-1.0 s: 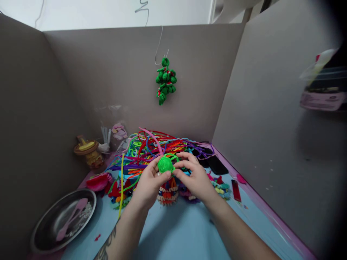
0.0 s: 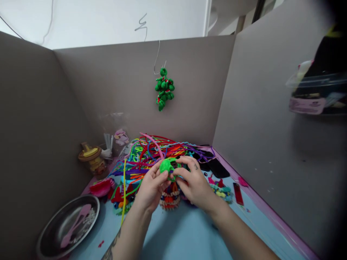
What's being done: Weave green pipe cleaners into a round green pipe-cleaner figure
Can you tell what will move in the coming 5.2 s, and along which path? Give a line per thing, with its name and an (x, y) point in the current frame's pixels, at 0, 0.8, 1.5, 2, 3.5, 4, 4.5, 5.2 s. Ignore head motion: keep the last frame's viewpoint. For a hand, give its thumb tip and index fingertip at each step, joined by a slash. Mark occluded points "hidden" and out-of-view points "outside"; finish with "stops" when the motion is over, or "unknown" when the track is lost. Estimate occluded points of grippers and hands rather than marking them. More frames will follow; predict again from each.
round green pipe-cleaner figure: (168, 168) (169, 167) (172, 170) (176, 171) (177, 180) (175, 166) (176, 165) (173, 166)
left hand: (169, 173)/(165, 160) (170, 173)/(164, 158) (175, 177)/(167, 160) (180, 178)/(171, 161) (181, 186)/(177, 169) (173, 172)/(168, 169) (172, 172)/(164, 169) (172, 173)/(158, 167)
right hand: (179, 177)/(172, 175) (182, 171)/(178, 167) (180, 171)/(180, 171) (183, 173)/(183, 177) (185, 176)/(185, 179) (184, 165)/(184, 170) (183, 164)/(183, 170) (179, 168)/(180, 173)

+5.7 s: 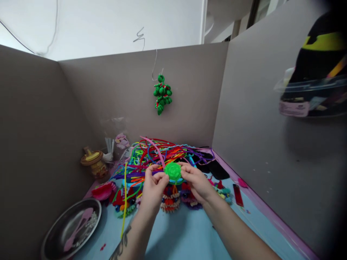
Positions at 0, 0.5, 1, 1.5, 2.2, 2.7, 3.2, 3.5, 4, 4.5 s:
left hand: (169, 174)/(159, 168) (177, 179)/(165, 162) (174, 178)/(164, 162) (175, 180)/(164, 163) (176, 182)/(166, 165) (176, 183)/(167, 165) (170, 177)/(164, 165) (171, 178)/(161, 168) (167, 174)/(159, 168) (169, 176)/(161, 163)
right hand: (179, 171)/(182, 177) (178, 171)/(179, 172) (182, 173)/(177, 172) (178, 176)/(179, 179) (177, 174)/(179, 179) (177, 173)/(180, 180) (178, 171)/(180, 177) (178, 173)/(182, 179) (175, 176)/(178, 180) (178, 171)/(179, 171)

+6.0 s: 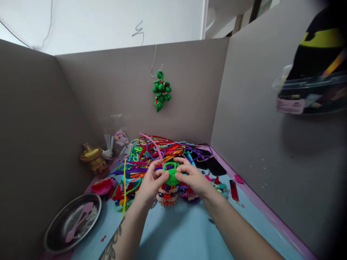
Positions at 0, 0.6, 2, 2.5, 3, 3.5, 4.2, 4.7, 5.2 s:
round green pipe-cleaner figure: (171, 175) (164, 228) (166, 227) (176, 226) (176, 229) (176, 231) (175, 228) (174, 228) (172, 225)
left hand: (170, 173)/(164, 162) (161, 212)/(158, 208) (157, 231)/(162, 229) (164, 234)/(163, 216) (167, 234)/(163, 217) (167, 232)/(161, 217) (164, 228)/(163, 215) (168, 237)/(162, 212) (164, 234)/(161, 212)
right hand: (174, 174)/(178, 179) (190, 165)/(182, 165) (173, 232)/(171, 221) (179, 240)/(172, 228) (178, 240)/(171, 221) (178, 242)/(173, 232) (180, 232)/(172, 222) (180, 232)/(172, 226) (179, 235)/(171, 227)

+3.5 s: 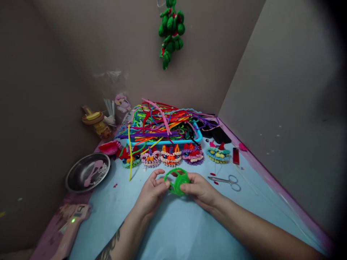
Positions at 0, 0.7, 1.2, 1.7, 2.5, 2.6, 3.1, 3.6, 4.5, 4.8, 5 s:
round green pipe-cleaner figure: (178, 182) (178, 180) (177, 180) (175, 177) (176, 186) (176, 186) (171, 174) (175, 187) (173, 177) (176, 178) (177, 179)
left hand: (170, 182)/(164, 172) (167, 180)/(166, 171) (171, 186)/(165, 169) (168, 184)/(165, 169) (166, 184)/(164, 172) (166, 185)/(165, 173) (162, 181)/(162, 168) (165, 180)/(164, 176) (170, 188)/(173, 176) (169, 185)/(170, 176) (168, 184)/(166, 175)
right hand: (181, 189)/(176, 183) (182, 183)/(175, 176) (183, 182)/(175, 178) (182, 184)/(174, 179) (181, 190)/(177, 191) (182, 190)/(177, 190) (182, 185)/(175, 178) (177, 194)/(174, 193) (182, 179)/(175, 178) stops

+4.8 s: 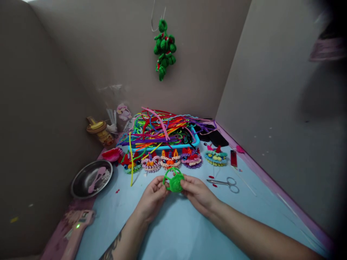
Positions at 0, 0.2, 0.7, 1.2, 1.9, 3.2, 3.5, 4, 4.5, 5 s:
round green pipe-cleaner figure: (174, 181) (175, 182) (174, 189) (173, 189) (173, 193) (174, 193) (174, 194) (172, 193) (171, 193) (170, 194)
left hand: (168, 188)/(169, 180) (167, 188)/(165, 178) (164, 185)/(162, 178) (164, 185)/(162, 180) (157, 179)/(157, 176) (170, 205)/(171, 209) (170, 206)/(168, 206) (169, 206)/(167, 206) (169, 208)/(166, 210) (167, 208)/(163, 186)
right hand: (180, 182)/(174, 180) (181, 182)/(173, 178) (178, 191)/(176, 192) (178, 190)/(176, 180) (176, 190)/(175, 195) (183, 197)/(182, 197) (183, 197)/(182, 196) (182, 203)/(180, 202) (178, 200)/(180, 204) (186, 188)/(178, 188)

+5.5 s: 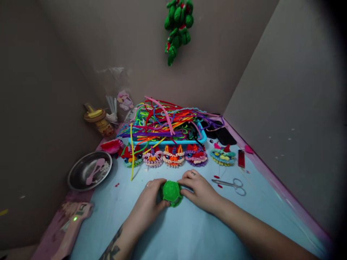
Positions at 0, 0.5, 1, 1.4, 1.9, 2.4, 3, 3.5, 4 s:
round green pipe-cleaner figure: (172, 193) (170, 192) (167, 189) (169, 189) (160, 185) (160, 185) (166, 183) hidden hidden
green pipe cleaner: hidden hidden hidden hidden hidden hidden hidden (123, 131) (136, 43)
left hand: (165, 204)/(167, 183) (162, 203)/(166, 184) (155, 189)/(161, 174) (169, 193)/(172, 177) (161, 192)/(145, 169) (156, 188)/(146, 172) (161, 186)/(159, 174) unknown
right hand: (182, 190)/(177, 184) (181, 190)/(176, 188) (188, 180)/(182, 175) (195, 155)/(190, 155) (138, 116)/(132, 117) (155, 123)/(151, 118) (140, 118)/(134, 117) (130, 122)/(130, 122) (124, 36)/(130, 54)

